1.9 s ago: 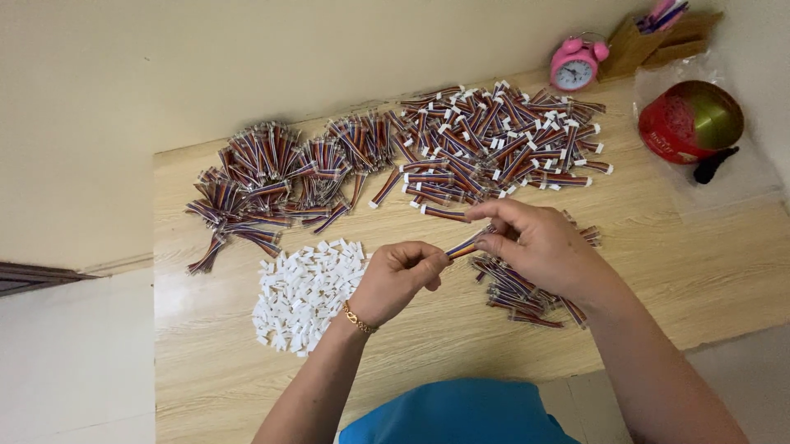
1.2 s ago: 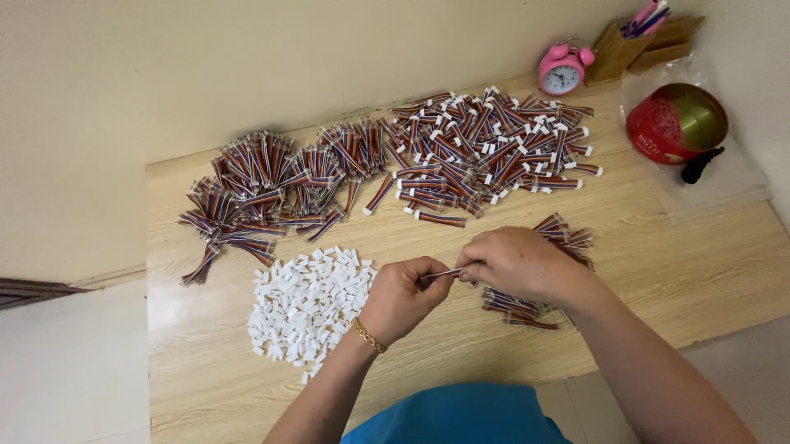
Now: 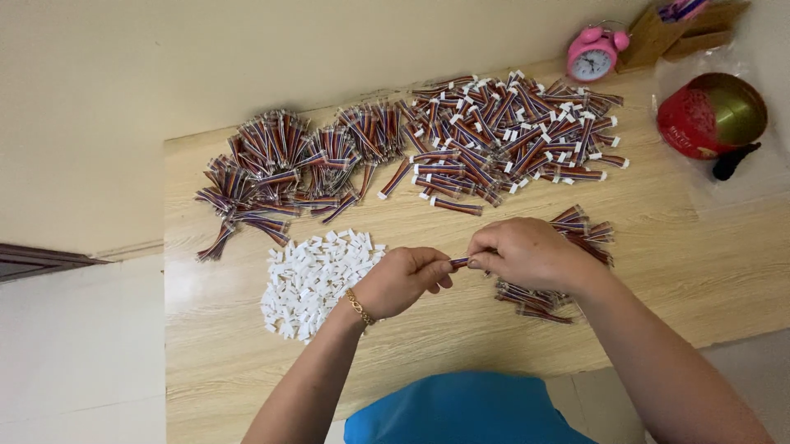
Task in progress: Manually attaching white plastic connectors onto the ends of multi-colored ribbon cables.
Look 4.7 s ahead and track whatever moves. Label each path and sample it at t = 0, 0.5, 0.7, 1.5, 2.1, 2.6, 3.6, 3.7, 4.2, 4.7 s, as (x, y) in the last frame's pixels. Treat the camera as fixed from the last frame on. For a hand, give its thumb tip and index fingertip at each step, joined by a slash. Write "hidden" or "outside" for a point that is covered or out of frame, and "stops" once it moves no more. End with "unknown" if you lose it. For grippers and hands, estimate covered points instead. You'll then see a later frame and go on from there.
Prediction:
multi-colored ribbon cable: (460, 263) (463, 243) (461, 244) (458, 243) (462, 242) (460, 245) (467, 251) (466, 252) (459, 252) (455, 259)
left hand: (444, 268)/(453, 273) (457, 250)/(454, 241) (454, 243)/(452, 238) (454, 238)/(450, 231) (446, 237)/(449, 238) (446, 242)/(446, 241) (450, 239)/(453, 235) (451, 240)/(454, 237) (422, 235)/(450, 240) (440, 255)/(448, 251)
right hand: (478, 257)/(483, 267) (464, 248)/(463, 257) (460, 252)/(458, 257) (455, 248)/(449, 252) (460, 245)/(455, 253) (453, 251)/(449, 257) (462, 254)/(459, 260) (465, 258)/(461, 264) (458, 258)/(457, 263) (453, 268)/(449, 271)

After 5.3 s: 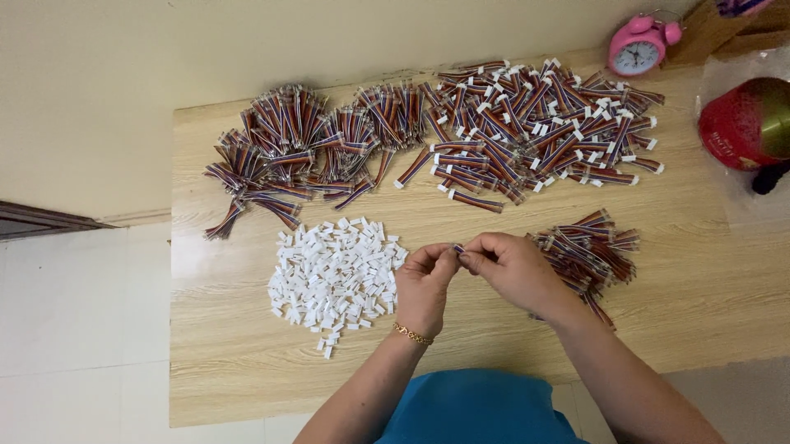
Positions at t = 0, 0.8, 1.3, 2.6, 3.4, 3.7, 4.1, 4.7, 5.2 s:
multi-colored ribbon cable: (468, 253) (483, 261) (486, 253) stops
left hand: (454, 253)/(455, 247) (386, 232)/(386, 228) (394, 232)/(389, 231) (443, 245)/(452, 234) (445, 242)/(457, 233) (450, 246)/(457, 236) (454, 250)/(458, 236) (449, 244)/(456, 251) (453, 248)/(459, 249)
right hand: (467, 259)/(465, 267) (484, 266)/(480, 272) (483, 259)/(479, 261) (476, 262)/(477, 271) (478, 266)/(485, 272) (483, 266)/(486, 270) stops

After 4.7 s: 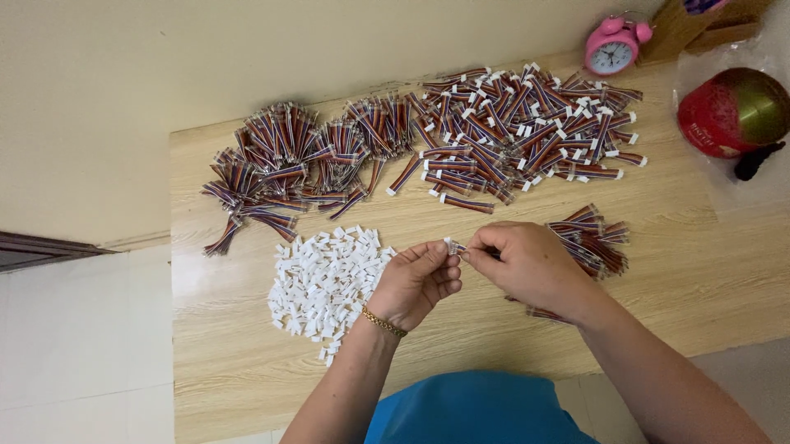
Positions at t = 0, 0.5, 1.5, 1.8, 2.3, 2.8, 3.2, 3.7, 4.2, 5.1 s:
left hand: (441, 243)/(448, 250) (446, 247)/(452, 248) (447, 248)/(453, 246) (452, 249)/(456, 243) (452, 251)/(456, 244) (452, 252)/(457, 244) (454, 252)/(457, 243) (456, 252)/(461, 247) (458, 255)/(464, 249) (458, 261)/(461, 252)

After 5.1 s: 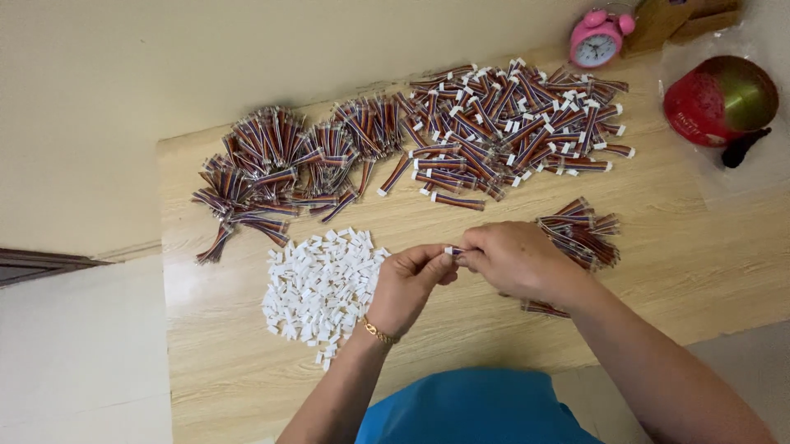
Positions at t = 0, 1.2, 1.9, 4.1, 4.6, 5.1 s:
left hand: (449, 258)/(452, 249) (445, 258)/(448, 246) (437, 248)/(439, 238) unknown
right hand: (471, 260)/(478, 273) (469, 260)/(472, 278) (477, 243)/(475, 254) unknown

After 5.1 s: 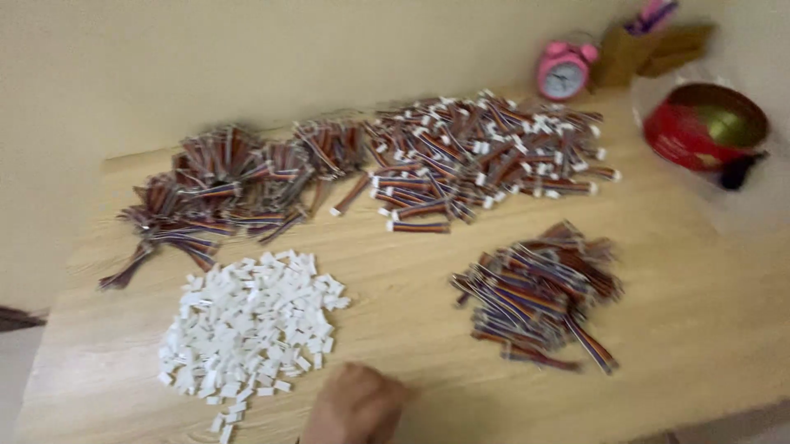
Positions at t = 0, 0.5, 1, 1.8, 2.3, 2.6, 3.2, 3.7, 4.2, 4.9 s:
multi-colored ribbon cable: (590, 344) (590, 344) (602, 308) (693, 224) (429, 291) (410, 289) (412, 288) (417, 295) (426, 299) (408, 271)
left hand: (407, 404)/(413, 392) (418, 357)/(426, 341) (547, 356)/(563, 300) (482, 292)/(480, 266) (415, 293)/(428, 285) (402, 285)/(410, 292) (408, 299)/(414, 297) (395, 304)/(404, 311) (410, 304)/(417, 309) (380, 277)/(380, 265)

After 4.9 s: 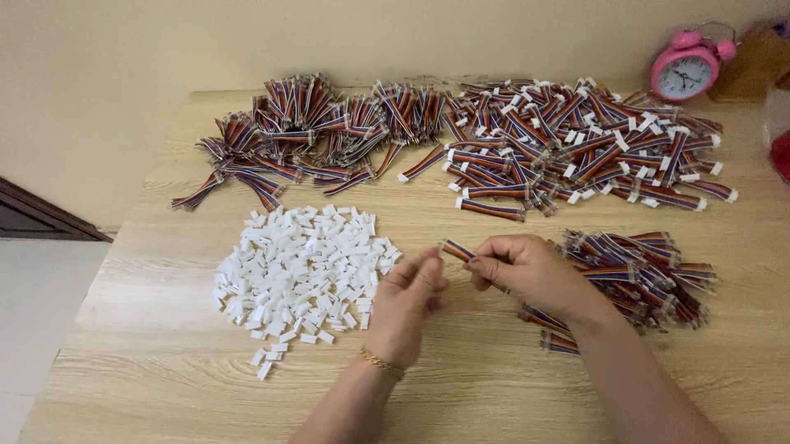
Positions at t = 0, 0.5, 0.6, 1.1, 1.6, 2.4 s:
left hand: (437, 261)/(436, 253) (468, 258)/(466, 266) (469, 255)/(466, 265) (472, 254)/(471, 270) (466, 248)/(469, 258) (462, 249)/(465, 247)

